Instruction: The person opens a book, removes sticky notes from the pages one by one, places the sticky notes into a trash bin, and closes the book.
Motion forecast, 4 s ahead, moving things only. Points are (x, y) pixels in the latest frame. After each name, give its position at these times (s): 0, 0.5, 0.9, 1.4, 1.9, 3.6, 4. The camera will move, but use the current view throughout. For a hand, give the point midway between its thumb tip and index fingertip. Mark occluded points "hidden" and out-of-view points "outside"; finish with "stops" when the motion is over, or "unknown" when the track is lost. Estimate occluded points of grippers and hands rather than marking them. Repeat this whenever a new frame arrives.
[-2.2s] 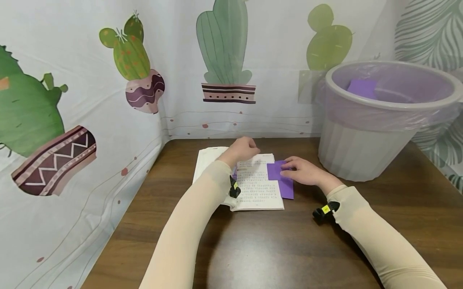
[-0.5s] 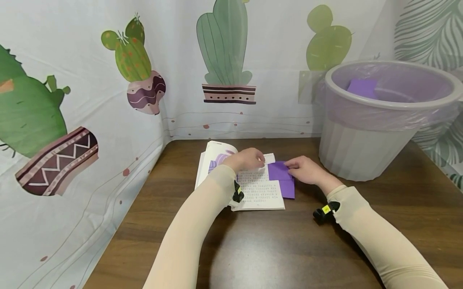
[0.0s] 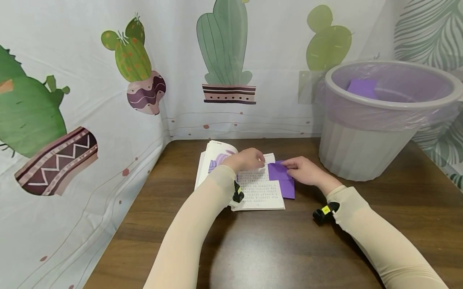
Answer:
purple sticky note: (279, 171) (279, 172) (277, 172) (276, 172) (278, 172) (285, 141) (297, 101)
right hand: (278, 167) (277, 168) (276, 167) (275, 168) (276, 168) (285, 135) (298, 96)

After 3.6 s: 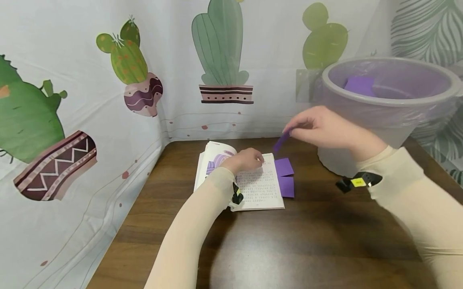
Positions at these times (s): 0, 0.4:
purple sticky note: (282, 140) (293, 100)
right hand: (282, 134) (293, 95)

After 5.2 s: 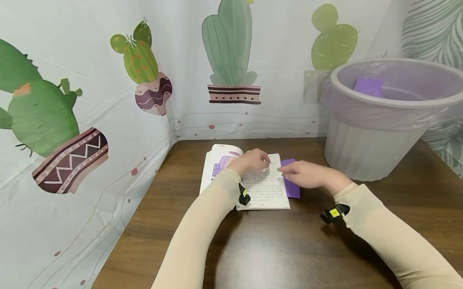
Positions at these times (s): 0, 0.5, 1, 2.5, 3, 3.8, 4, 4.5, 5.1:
left hand: (263, 164) (263, 164) (263, 164) (261, 157) (255, 159) (236, 171) (232, 171) (230, 173) (231, 177)
right hand: (276, 171) (278, 176) (276, 175) (273, 184) stops

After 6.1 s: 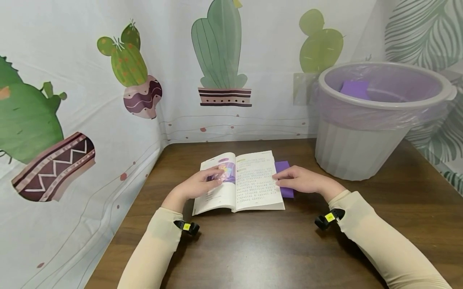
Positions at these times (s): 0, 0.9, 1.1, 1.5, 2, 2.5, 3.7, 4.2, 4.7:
left hand: (218, 176) (213, 173) (212, 173) (210, 172) (208, 173) (203, 174) (200, 179) stops
right hand: (269, 180) (267, 172) (262, 167) (245, 154) (226, 158) (216, 172) (216, 192) (217, 192) (224, 184)

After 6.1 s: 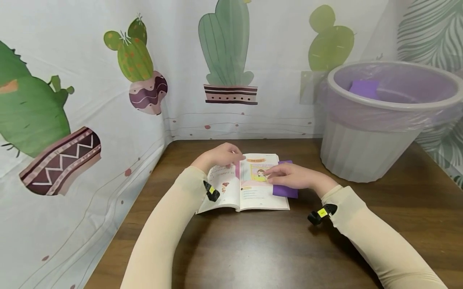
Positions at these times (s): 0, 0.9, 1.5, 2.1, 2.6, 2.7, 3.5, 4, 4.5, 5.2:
purple sticky note: (285, 190) (285, 190) (285, 190) (285, 190) (289, 186) (290, 186) (292, 187) (293, 189) (294, 191) (297, 193)
left hand: (238, 158) (261, 159) (264, 163) (264, 164) (265, 164) (264, 164) (264, 164) (262, 167) stops
right hand: (261, 177) (268, 177) (275, 172) (281, 178) (283, 179) (283, 179) (279, 181) (278, 182) stops

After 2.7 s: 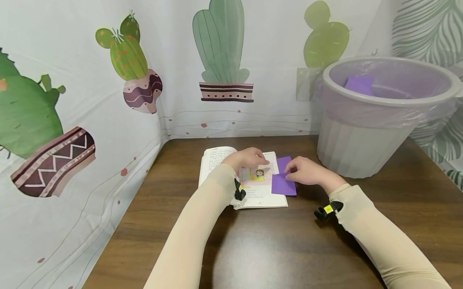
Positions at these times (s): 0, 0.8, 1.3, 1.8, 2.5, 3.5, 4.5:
purple sticky note: (284, 185) (284, 186) (283, 187) (283, 188) (283, 189) (278, 182) (272, 168)
right hand: (280, 177) (276, 178) (275, 180) (274, 181) (274, 183) (274, 176) (270, 162)

